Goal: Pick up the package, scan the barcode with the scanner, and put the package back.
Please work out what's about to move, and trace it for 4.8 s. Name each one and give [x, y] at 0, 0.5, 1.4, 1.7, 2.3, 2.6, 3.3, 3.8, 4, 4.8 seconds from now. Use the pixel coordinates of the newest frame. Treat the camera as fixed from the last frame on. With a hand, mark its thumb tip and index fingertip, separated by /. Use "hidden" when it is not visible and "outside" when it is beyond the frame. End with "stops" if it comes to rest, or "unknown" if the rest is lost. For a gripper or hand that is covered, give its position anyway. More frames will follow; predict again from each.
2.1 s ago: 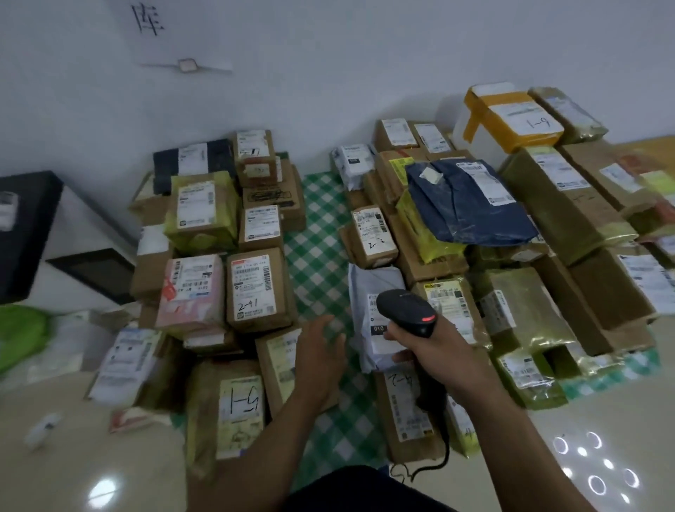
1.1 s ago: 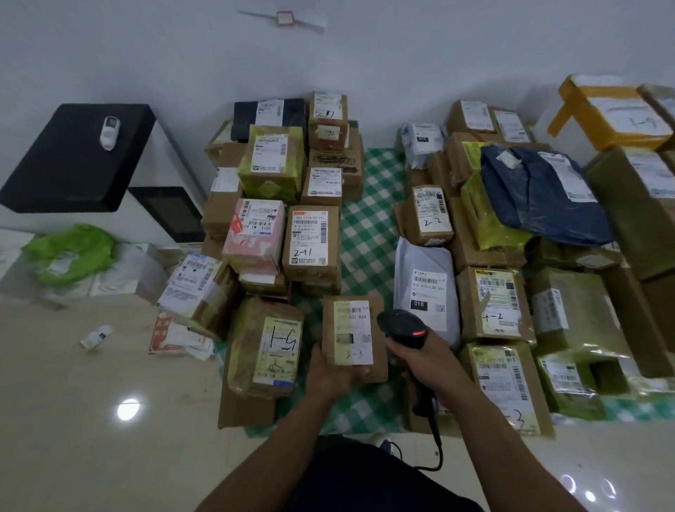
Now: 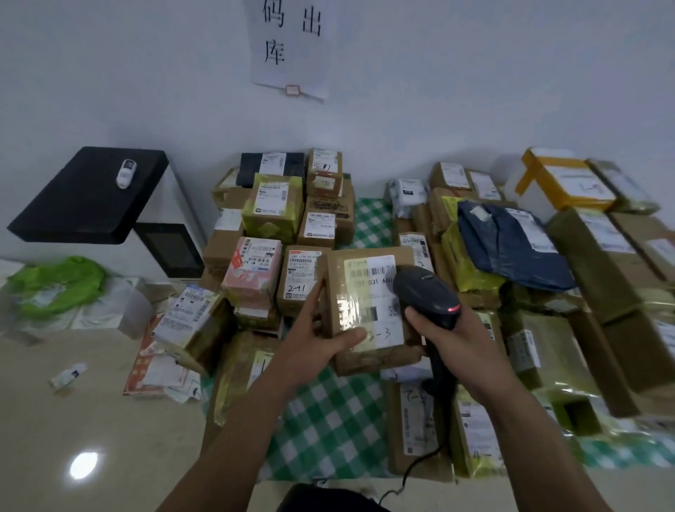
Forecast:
black handheld barcode scanner: [426, 296] [466, 265] [483, 255] [473, 210] [456, 197] [454, 196] [447, 199] [430, 204] [401, 218] [373, 272]
cardboard box with yellow-white label marked 2-3: [370, 307] [393, 241] [400, 222] [404, 154] [415, 147] [413, 156] [413, 164] stops
cardboard box marked 2-11: [302, 278] [302, 278] [302, 278] [302, 278] [302, 278] [302, 278] [302, 278] [302, 278] [302, 278] [318, 284]
left hand: [367, 334]/[326, 274] [404, 274]/[364, 214] [402, 241]/[370, 196] [406, 163]/[383, 147] [412, 146]/[403, 150] [414, 160]/[398, 155] [419, 176]/[397, 170] [391, 216]/[383, 206] [337, 249]/[330, 232] [336, 295]/[303, 278]
right hand: [406, 308]/[412, 288] [442, 278]/[448, 258] [460, 263]/[464, 249] [453, 215]/[455, 213] [442, 200]/[443, 197] [440, 199]/[442, 196] [433, 201]/[436, 199] [415, 207]/[417, 201] [386, 221]/[391, 211] [355, 277]/[364, 267]

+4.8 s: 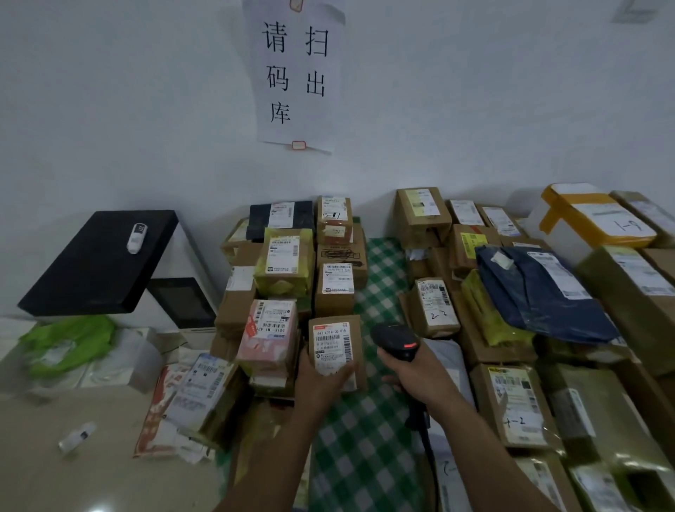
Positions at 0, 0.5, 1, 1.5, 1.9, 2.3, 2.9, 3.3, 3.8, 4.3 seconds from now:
black handheld barcode scanner: [395, 341] [425, 334] [464, 384] [419, 423] [412, 428] [498, 434] [538, 502] [463, 500] [394, 487] [394, 471]
cardboard box marked 2-11: [336, 353] [366, 347] [375, 368] [351, 383] [344, 390] [429, 478] outside outside stops
yellow-taped box marked 1-5: [264, 449] [264, 449] [264, 449] [264, 449] [264, 449] [264, 449] [264, 449] [273, 452] [283, 446] [320, 446]
left hand: [357, 364]/[319, 344] [354, 354]/[337, 333] [372, 376]/[326, 331] [353, 393]/[312, 346] [348, 396]/[297, 346] [406, 481]/[374, 412] outside/[466, 506] [332, 499]/[307, 473] outside/[247, 472] outside/[295, 486]
right hand: [378, 349]/[386, 334] [402, 345]/[410, 323] [440, 397]/[449, 371] [395, 438]/[399, 416] [388, 443]/[389, 415] [473, 446]/[472, 434] [514, 511]/[514, 493] outside/[447, 491] [378, 511]/[381, 475] [375, 489]/[383, 451]

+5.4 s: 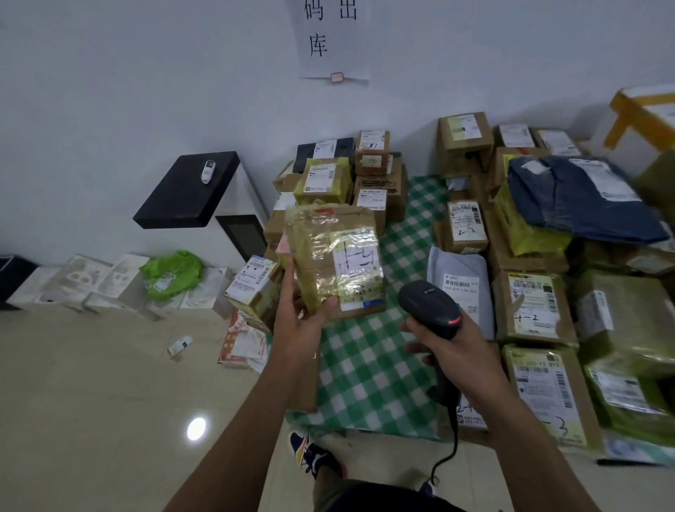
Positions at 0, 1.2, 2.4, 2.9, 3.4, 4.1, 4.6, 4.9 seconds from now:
black handheld barcode scanner: [430, 308] [448, 320] [386, 351] [375, 358] [407, 325] [420, 312] [374, 339] [377, 339]
yellow-taped box marked 1-5: [337, 261] [357, 305] [397, 383] stops
long cardboard box with white label: [306, 385] [306, 385] [293, 357] [304, 369] [341, 325] [339, 307] [306, 309] [304, 311]
left hand: [337, 302]/[295, 258] [354, 337]/[321, 296] [299, 389]/[263, 369] [308, 407]/[287, 381] [345, 377]/[324, 344] [337, 332]/[303, 290] [314, 334]/[271, 302] [311, 334]/[269, 302]
right hand: [408, 322]/[418, 298] [426, 329]/[437, 308] [370, 365]/[376, 348] [359, 372]/[366, 354] [378, 340]/[396, 316] [399, 326]/[413, 299] [361, 357]/[360, 339] [363, 357]/[365, 338]

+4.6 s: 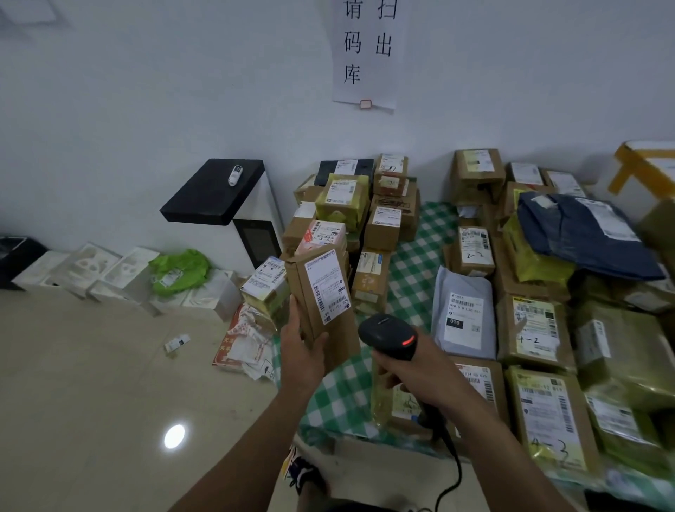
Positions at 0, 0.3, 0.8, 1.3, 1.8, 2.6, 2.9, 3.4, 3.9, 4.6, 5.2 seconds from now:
black handheld barcode scanner: [388, 337] [391, 338] [414, 333] [463, 342] [440, 331] [434, 301] [434, 300] [456, 281] [497, 283] [463, 277] [449, 276]
long cardboard box with white label: [324, 306] [321, 308] [338, 300] [410, 363] [411, 389] stops
narrow cardboard box with blue-white sticker marked 2-1: [370, 273] [370, 273] [370, 273] [370, 273] [370, 273] [369, 265] [370, 268] [422, 272] [444, 268] [409, 250] [402, 250]
left hand: [326, 332]/[289, 298] [323, 332]/[287, 297] [337, 322]/[308, 289] [396, 363]/[384, 333] [393, 396]/[386, 362] [383, 287]/[359, 261] [387, 294]/[357, 282] [416, 301]/[399, 293] [436, 294]/[425, 280] [398, 278]/[385, 247] [385, 279]/[377, 248]
right hand: [374, 352]/[375, 335] [376, 353]/[379, 335] [397, 345]/[401, 328] [443, 350]/[451, 335] [424, 342]/[429, 326] [417, 309]/[423, 304] [418, 308]/[424, 300] [435, 286]/[446, 275] [461, 304]/[474, 283] [444, 291]/[456, 276] [431, 287]/[436, 272]

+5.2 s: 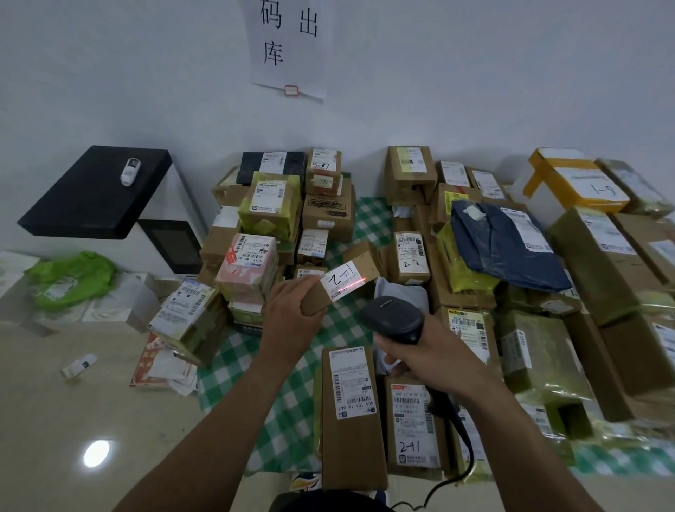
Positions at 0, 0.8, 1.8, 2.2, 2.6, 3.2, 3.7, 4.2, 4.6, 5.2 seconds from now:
black handheld barcode scanner: [392, 320] [440, 309] [412, 312] [413, 314] [427, 310] [460, 325] [449, 321] [408, 330] [409, 334] [418, 326]
narrow cardboard box with blue-white sticker marked 2-1: [341, 283] [377, 290] [411, 304] stops
small cardboard box with white label: [355, 251] [355, 251] [363, 249] [352, 243] [366, 274] [407, 331] [384, 314] [351, 272] [353, 273] [344, 278]
left hand: [323, 311]/[312, 276] [372, 304]/[359, 293] [383, 263]/[353, 262] [359, 263]/[331, 254] [346, 296]/[352, 293] [376, 325]/[367, 295] [348, 302]/[345, 283] [338, 254]/[330, 237] [341, 255]/[334, 238] [335, 282]/[309, 254]
right hand: [374, 335]/[379, 314] [419, 321]/[422, 308] [398, 315]/[401, 314] [398, 317]/[402, 319] [408, 317]/[414, 306] [435, 331]/[449, 313] [424, 331]/[434, 314] [392, 349]/[395, 324] [391, 353]/[396, 325] [401, 344]/[403, 329]

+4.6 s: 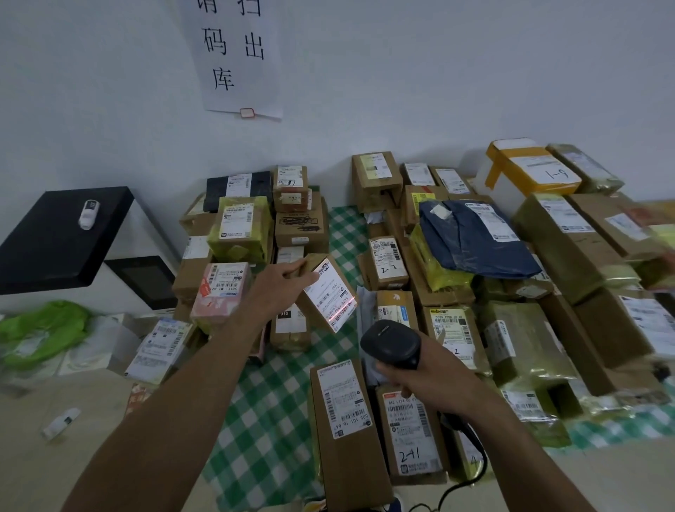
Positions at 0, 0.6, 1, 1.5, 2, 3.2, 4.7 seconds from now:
black handheld barcode scanner: [391, 344] [399, 335] [394, 338] [390, 338] [386, 337] [385, 339] [414, 296]
small cardboard box with white label: [326, 292] [320, 300] [327, 321] [342, 347] [344, 355] stops
small cardboard box with 010 label: [290, 325] [290, 325] [290, 325] [290, 325] [291, 312] [313, 318] [354, 271]
left hand: [315, 273]/[307, 256] [313, 301]/[284, 275] [320, 327]/[298, 312] [332, 350]/[326, 332] [312, 332]/[291, 314] [324, 348]/[286, 329] [362, 313]/[330, 282]
right hand: [375, 367]/[378, 337] [385, 355]/[385, 339] [379, 353]/[380, 342] [374, 352]/[376, 341] [370, 351]/[372, 340] [370, 356]/[374, 342] [393, 306]/[393, 301]

